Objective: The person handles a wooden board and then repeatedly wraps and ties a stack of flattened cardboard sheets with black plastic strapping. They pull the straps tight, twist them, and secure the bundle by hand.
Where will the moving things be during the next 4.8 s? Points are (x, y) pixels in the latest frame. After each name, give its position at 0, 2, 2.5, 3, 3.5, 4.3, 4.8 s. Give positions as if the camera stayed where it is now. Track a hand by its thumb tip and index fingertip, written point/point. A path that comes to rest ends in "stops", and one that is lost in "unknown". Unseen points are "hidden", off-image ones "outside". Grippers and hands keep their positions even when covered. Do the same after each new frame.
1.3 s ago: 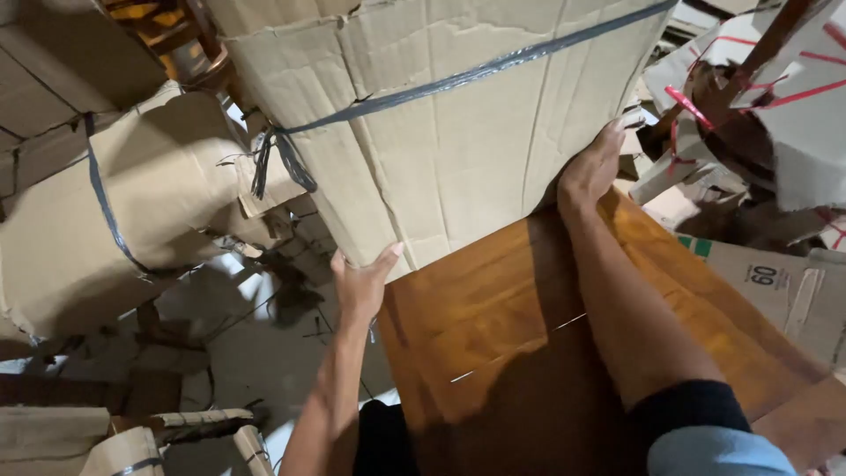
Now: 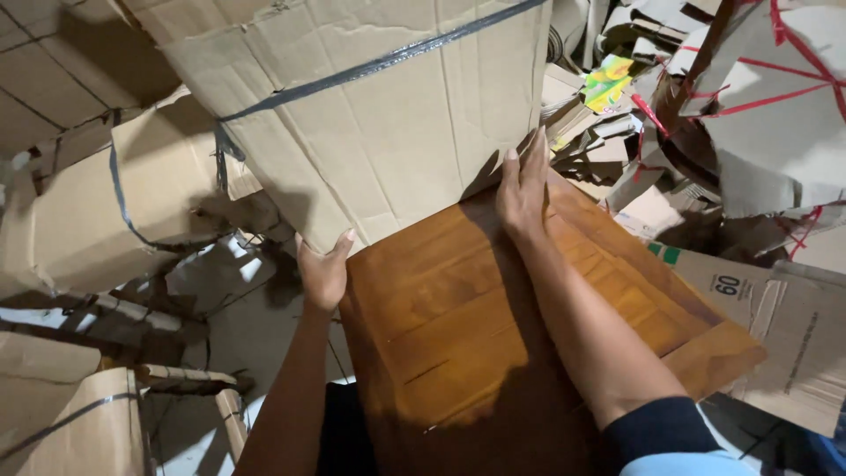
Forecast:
left hand: (354, 232)/(311, 215) (470, 365)/(455, 346) (428, 393)/(417, 376) (399, 397)/(353, 363) (391, 381)/(362, 359) (375, 330)/(353, 316) (376, 334)/(360, 315)

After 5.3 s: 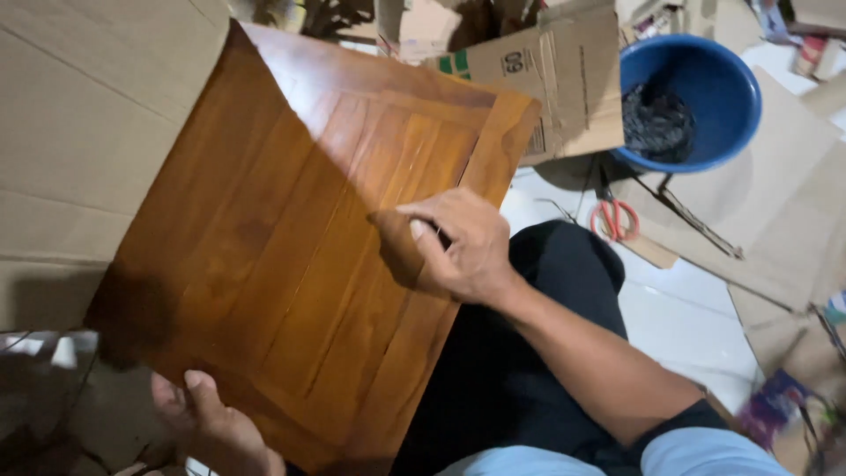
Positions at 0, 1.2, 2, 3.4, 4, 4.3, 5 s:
torn flattened cardboard sheet with green print: (539, 86) (546, 87) (627, 34) (345, 402) outside (321, 391) (349, 356)
left hand: (196, 374)/(167, 350) (190, 377)/(208, 400) (201, 366)/(206, 383) (194, 373)/(211, 401) outside outside outside
right hand: (417, 221)/(401, 216) (604, 103)/(624, 90) (730, 129)/(726, 124) (567, 373)/(513, 329) outside outside (553, 144)/(551, 146)

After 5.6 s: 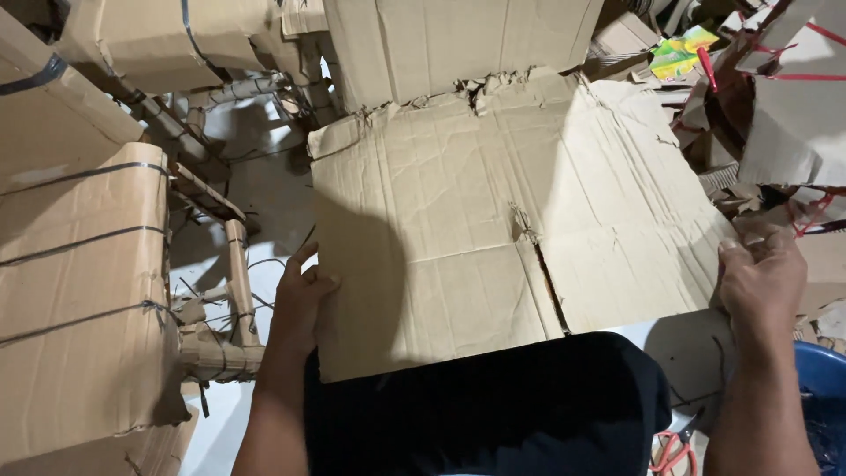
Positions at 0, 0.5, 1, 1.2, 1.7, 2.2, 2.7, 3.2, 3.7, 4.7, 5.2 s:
torn flattened cardboard sheet with green print: (509, 225) (513, 218) (517, 207) (516, 211) (515, 214) (514, 211) (523, 195) (519, 214) (519, 211) (515, 216) (518, 218)
left hand: (335, 280)/(320, 246) (340, 277)/(314, 238) (478, 277)/(459, 219) (442, 230)/(401, 190) (395, 185)/(354, 167) (374, 174)/(354, 194) (353, 152)/(335, 163) (346, 177)/(354, 143) (447, 148)/(427, 125) (392, 131)/(365, 159) (388, 150)/(357, 152)
right hand: (728, 241)/(734, 229) (731, 253)/(715, 216) (590, 214)/(614, 174) (593, 193)/(623, 161) (626, 132)/(654, 131) (644, 123)/(663, 124) (676, 111)/(685, 115) (633, 127)/(649, 104) (544, 126)/(556, 98) (588, 116)/(623, 78) (628, 173)/(665, 176)

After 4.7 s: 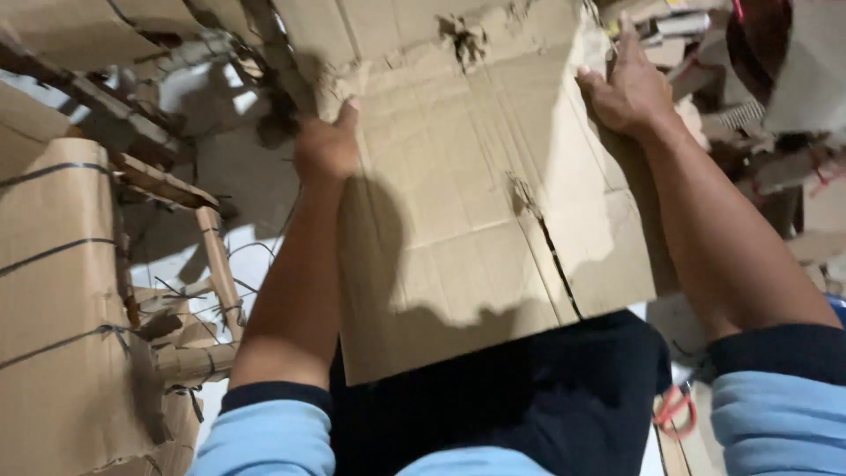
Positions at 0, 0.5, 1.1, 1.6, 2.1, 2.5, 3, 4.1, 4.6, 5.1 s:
torn flattened cardboard sheet with green print: (502, 192) (505, 193) (507, 195) (508, 193) (510, 192) (508, 190) (467, 198) (476, 202) (505, 208) (505, 208)
length of black plastic strapping: hidden hidden hidden hidden hidden hidden hidden (206, 353) (267, 310) (297, 295)
left hand: (354, 103)/(329, 136) (351, 126)/(316, 130) (346, 164)/(349, 202) (344, 174)/(344, 169) (352, 191)/(343, 194) (348, 188)/(337, 198) (329, 212)/(335, 188) (316, 252)/(335, 253) (282, 321)/(292, 318) (285, 313)/(290, 312)
right hand: (583, 69)/(624, 15) (631, 138)/(674, 136) (644, 121)/(675, 140) (649, 125)/(673, 144) (650, 123)/(673, 139) (651, 124)/(671, 120) (584, 218)/(601, 173) (386, 279)/(376, 220) (383, 256)/(324, 297) (401, 260)/(397, 204)

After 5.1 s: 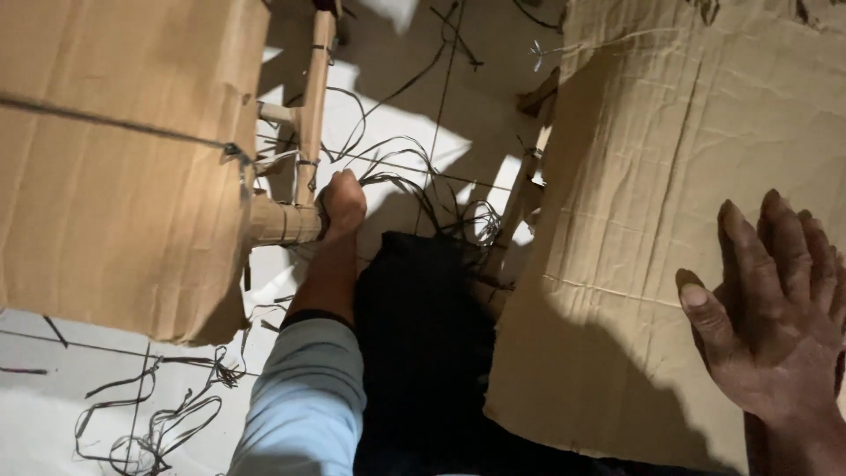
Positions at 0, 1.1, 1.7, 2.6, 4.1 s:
length of black plastic strapping: (368, 172) (588, 122) hidden hidden hidden
left hand: (346, 183)/(349, 184) (586, 140)/(599, 54) unknown
right hand: (687, 289)/(731, 213) (711, 292)/(760, 216) unknown

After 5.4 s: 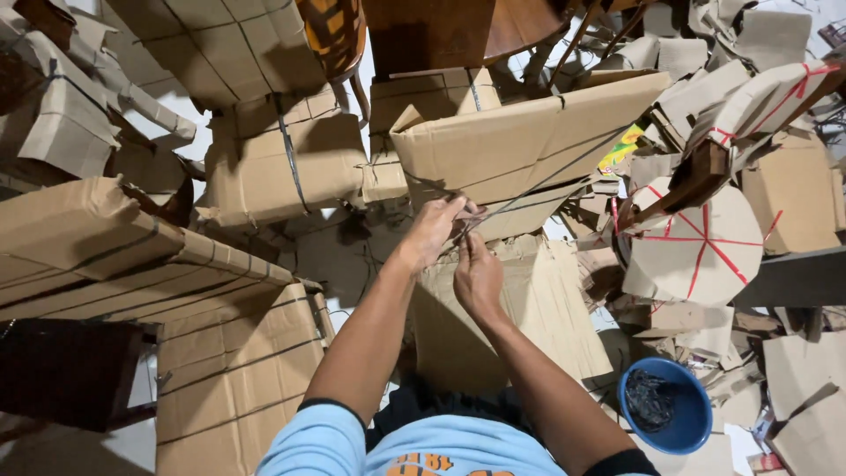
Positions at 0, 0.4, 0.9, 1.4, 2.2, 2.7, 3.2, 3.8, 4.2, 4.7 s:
length of black plastic strapping: (496, 212) (477, 206) (464, 195) (465, 196) (461, 200) (451, 190) (452, 169) (446, 166) (432, 174) (426, 178)
left hand: (465, 194)/(476, 208) (471, 197)/(473, 202) (460, 188)/(462, 197) (458, 199)/(459, 203) (451, 201)/(451, 207) (429, 196)/(423, 202) (387, 151)/(381, 175) (405, 143)/(399, 159) (403, 169)/(398, 180) (426, 181)/(426, 186)
right hand: (463, 245)/(456, 244) (457, 254)/(458, 247) (462, 213)/(458, 220) (468, 185)/(461, 189) (478, 198)/(470, 205) (484, 193)/(471, 199) (467, 174)/(452, 179) (442, 197)/(454, 208) (453, 203)/(454, 222) (451, 224)/(465, 233)

